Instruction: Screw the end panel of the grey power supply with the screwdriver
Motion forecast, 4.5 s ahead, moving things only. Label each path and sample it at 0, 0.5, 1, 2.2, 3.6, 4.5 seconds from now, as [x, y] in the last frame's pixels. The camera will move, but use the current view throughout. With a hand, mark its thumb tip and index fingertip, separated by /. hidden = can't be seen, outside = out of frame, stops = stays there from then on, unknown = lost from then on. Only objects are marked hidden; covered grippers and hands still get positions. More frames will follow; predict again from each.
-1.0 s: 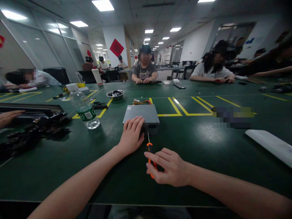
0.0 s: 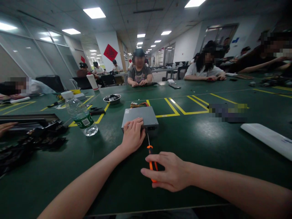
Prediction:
orange and black screwdriver: [151, 155] [152, 154] [151, 155] [153, 155] [176, 153] [173, 147]
left hand: [143, 129]/[144, 124] [143, 129]/[144, 124] [144, 129]/[144, 124] [144, 129]/[144, 124] [144, 130]/[145, 124] [147, 138]/[153, 130]
right hand: [154, 186]/[145, 172] [158, 184]/[147, 172] [153, 189]/[150, 175] [156, 187]/[153, 168] [175, 159]/[180, 166] [172, 152]/[175, 155]

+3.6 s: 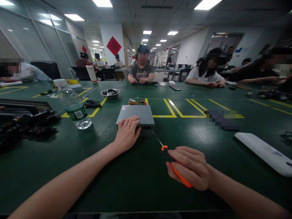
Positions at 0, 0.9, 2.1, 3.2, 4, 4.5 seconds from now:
orange and black screwdriver: [170, 156] [167, 150] [159, 153] [158, 152] [162, 151] [162, 150]
left hand: [139, 128]/[141, 122] [142, 137]/[149, 130] [143, 138]/[149, 130] [142, 139]/[148, 130] [144, 141]/[149, 130] [146, 141]/[152, 132]
right hand: [168, 162]/[172, 170] [165, 154]/[168, 157] [160, 187]/[156, 163] [159, 185]/[158, 168] [161, 179]/[160, 165] [160, 170]/[157, 163]

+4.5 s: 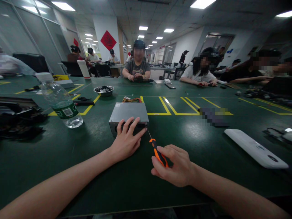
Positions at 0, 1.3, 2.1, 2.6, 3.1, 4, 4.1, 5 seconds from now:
right hand: [153, 168]/[150, 161] [153, 160]/[147, 158] [154, 157]/[150, 156] [153, 158]/[147, 157] [154, 157]/[148, 155] [154, 157]/[150, 156] [154, 157]/[150, 156] [159, 158]/[160, 163]

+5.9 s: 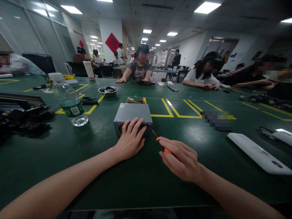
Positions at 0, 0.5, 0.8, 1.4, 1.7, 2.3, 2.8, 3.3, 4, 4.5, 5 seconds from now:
orange and black screwdriver: [163, 146] [155, 150] [159, 148] [159, 147] [156, 150] [158, 149] [158, 150] [153, 152] [158, 149] [160, 150] [162, 148]
right hand: [162, 154]/[161, 156] [155, 162]/[150, 160] [159, 159]/[152, 154] [162, 156]/[160, 149] [158, 163]/[156, 150] [159, 160]/[157, 150] [159, 160]/[156, 149] [154, 163]/[150, 148] [159, 160]/[158, 148] [164, 162]/[158, 150] [164, 159]/[161, 149]

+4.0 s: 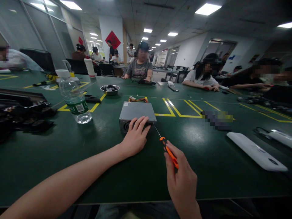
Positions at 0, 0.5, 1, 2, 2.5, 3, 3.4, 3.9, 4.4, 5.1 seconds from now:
orange and black screwdriver: [166, 145] [168, 146] [170, 145] [166, 145] [167, 144] [168, 144] [170, 144] [172, 145] [163, 145] [159, 143]
left hand: [144, 136]/[151, 126] [146, 136]/[152, 126] [145, 136]/[152, 126] [148, 137]/[156, 128] [149, 137]/[155, 128] [148, 136]/[155, 126] [149, 137]/[154, 126] [149, 138]/[154, 126] [142, 133]/[145, 128] [140, 130]/[142, 127]
right hand: [167, 156]/[166, 145] [172, 158]/[166, 147] [172, 155]/[168, 146] [166, 155]/[165, 144] [167, 154]/[166, 146] [170, 153]/[172, 146] [174, 153]/[175, 148] [177, 156]/[177, 150] [168, 155]/[168, 148] [164, 153]/[164, 145]

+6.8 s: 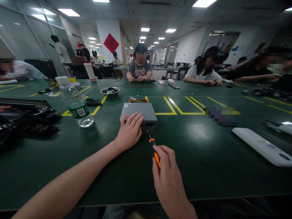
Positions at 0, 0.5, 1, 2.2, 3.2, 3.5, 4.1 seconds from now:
right hand: [156, 158]/[153, 146] [153, 159]/[151, 148] [157, 157]/[155, 149] [150, 156]/[150, 144] [154, 156]/[152, 147] stops

